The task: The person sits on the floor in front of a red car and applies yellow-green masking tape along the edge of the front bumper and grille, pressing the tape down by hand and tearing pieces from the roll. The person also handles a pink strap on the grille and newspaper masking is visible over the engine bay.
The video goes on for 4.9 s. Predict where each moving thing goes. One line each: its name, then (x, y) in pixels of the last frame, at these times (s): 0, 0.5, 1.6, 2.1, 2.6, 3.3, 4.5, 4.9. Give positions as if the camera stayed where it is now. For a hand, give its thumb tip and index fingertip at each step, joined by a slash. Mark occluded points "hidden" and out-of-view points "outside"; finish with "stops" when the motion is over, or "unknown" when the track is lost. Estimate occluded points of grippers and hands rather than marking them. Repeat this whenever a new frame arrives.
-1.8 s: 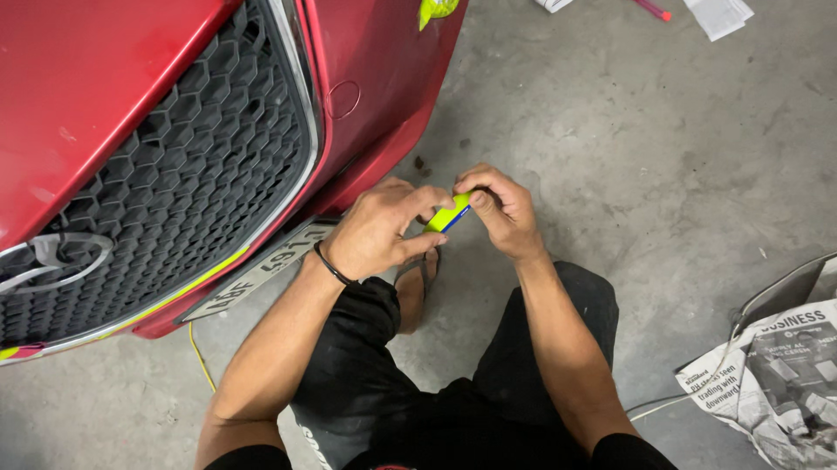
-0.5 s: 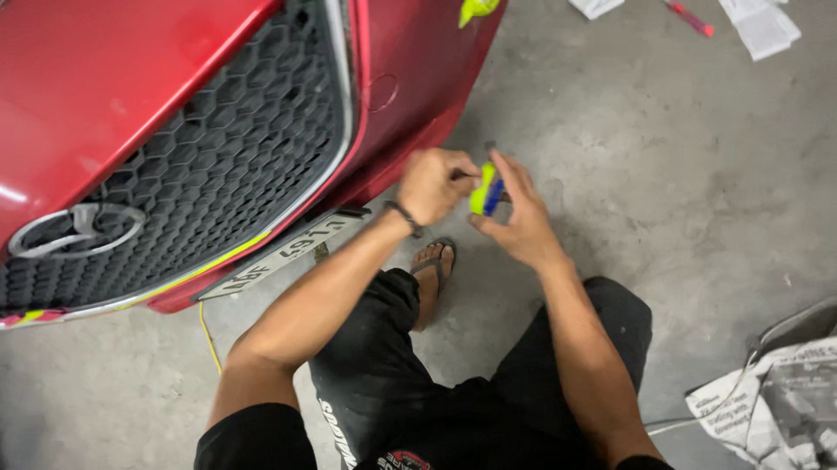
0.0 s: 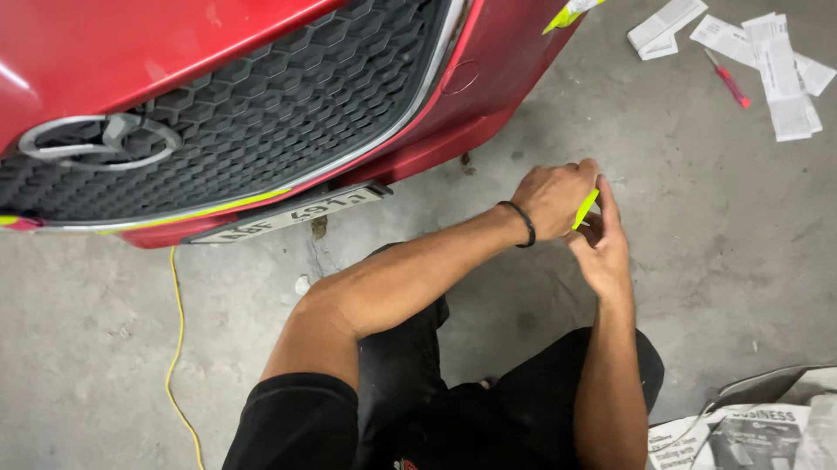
yellow-green masking tape roll: (587, 209) (521, 181) (419, 170) (421, 160) (418, 157) (424, 186) (411, 171) (419, 170)
left hand: (578, 210)/(584, 177) (512, 161)/(512, 154) unknown
right hand: (566, 234)/(602, 178) (508, 206)/(522, 194) (439, 146)/(433, 112) (440, 134)/(433, 101) (429, 140)/(436, 112) (433, 177)/(444, 142) (419, 153)/(417, 125) (425, 154)/(429, 125)

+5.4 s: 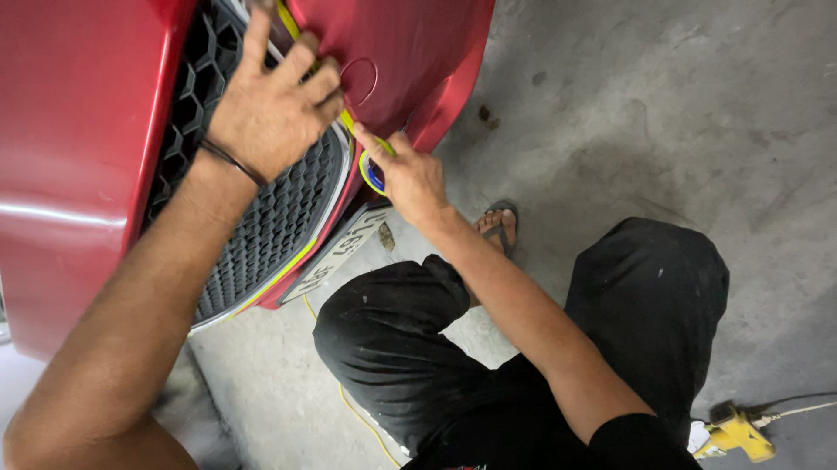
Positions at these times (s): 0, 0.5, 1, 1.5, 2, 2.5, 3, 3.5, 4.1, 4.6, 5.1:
yellow-green masking tape roll: (379, 168) (383, 168) (398, 190) (388, 175) (389, 182) (390, 190) (396, 184) (404, 183) (389, 195) (386, 210) (370, 213)
left hand: (327, 110)/(329, 92) (333, 120)/(331, 106) (334, 124)/(331, 112) (336, 123)/(332, 115) (355, 144)/(349, 129) (356, 216)/(353, 205) (364, 161)/(376, 144) (374, 168)/(383, 150) (352, 154)/(361, 128) (344, 136)/(353, 129) (343, 141)/(348, 136)
right hand: (382, 159)/(352, 121) (381, 154)/(355, 123) (402, 182)/(387, 150) (387, 185)/(359, 143) (381, 180)/(355, 149) (382, 174)/(330, 129) (374, 160)/(336, 138) (396, 164)/(352, 124) (379, 170)/(369, 133) (379, 179)/(375, 150) (364, 185)/(355, 153)

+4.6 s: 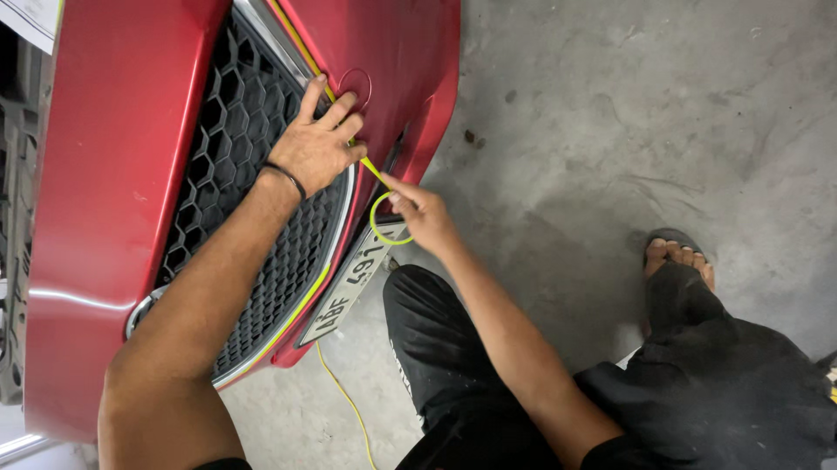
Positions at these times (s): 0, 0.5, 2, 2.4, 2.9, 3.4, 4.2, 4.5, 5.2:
yellow-green masking tape roll: (394, 218) (379, 227) (372, 260) (359, 259) (359, 259) (360, 259) (367, 297) (350, 301) (356, 299)
left hand: (347, 157)/(355, 151) (347, 160)/(351, 157) (353, 183)/(362, 177) (347, 185)/(355, 181) (344, 187)/(354, 182) (353, 195)/(357, 190) (352, 217)/(354, 212) (350, 218)/(357, 212) (345, 220)/(347, 217)
right hand: (384, 189)/(376, 163) (371, 202)/(358, 172) (375, 237)/(371, 207) (355, 233)/(352, 202) (354, 235)/(348, 205) (348, 232)/(339, 198) (364, 281)/(365, 252) (342, 280)/(340, 243) (345, 274)/(333, 242)

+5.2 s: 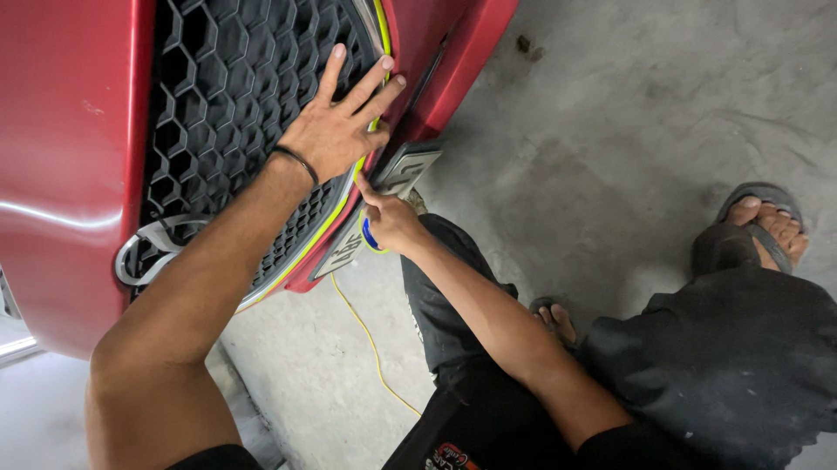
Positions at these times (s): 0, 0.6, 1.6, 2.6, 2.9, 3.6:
yellow-green masking tape roll: (375, 234) (377, 220) (412, 221) (413, 219) (434, 259) (334, 277)
left hand: (367, 140)/(369, 136) (353, 188)/(356, 174) (357, 252)/(351, 236) (432, 240)/(434, 234) (451, 264)/(448, 254) (363, 289)/(356, 288)
right hand: (365, 205)/(351, 165) (359, 201)/(354, 166) (413, 218)/(404, 189) (425, 181)/(411, 180) (438, 193)/(438, 193) (455, 131)/(456, 123)

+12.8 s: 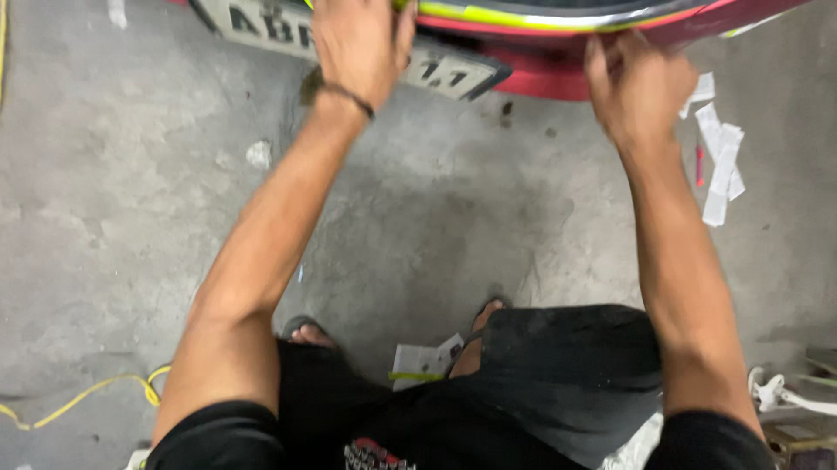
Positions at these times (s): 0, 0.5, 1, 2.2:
yellow-green masking tape roll: hidden (642, 170) (602, 164) (568, 171)
left hand: (410, 7)/outside (556, 89)/(536, 46) (530, 65)/(528, 15) (367, 5)/outside
right hand: (594, 48)/(609, 57) (673, 157)/(648, 153) (631, 153)/(610, 150) (591, 158)/(577, 154)

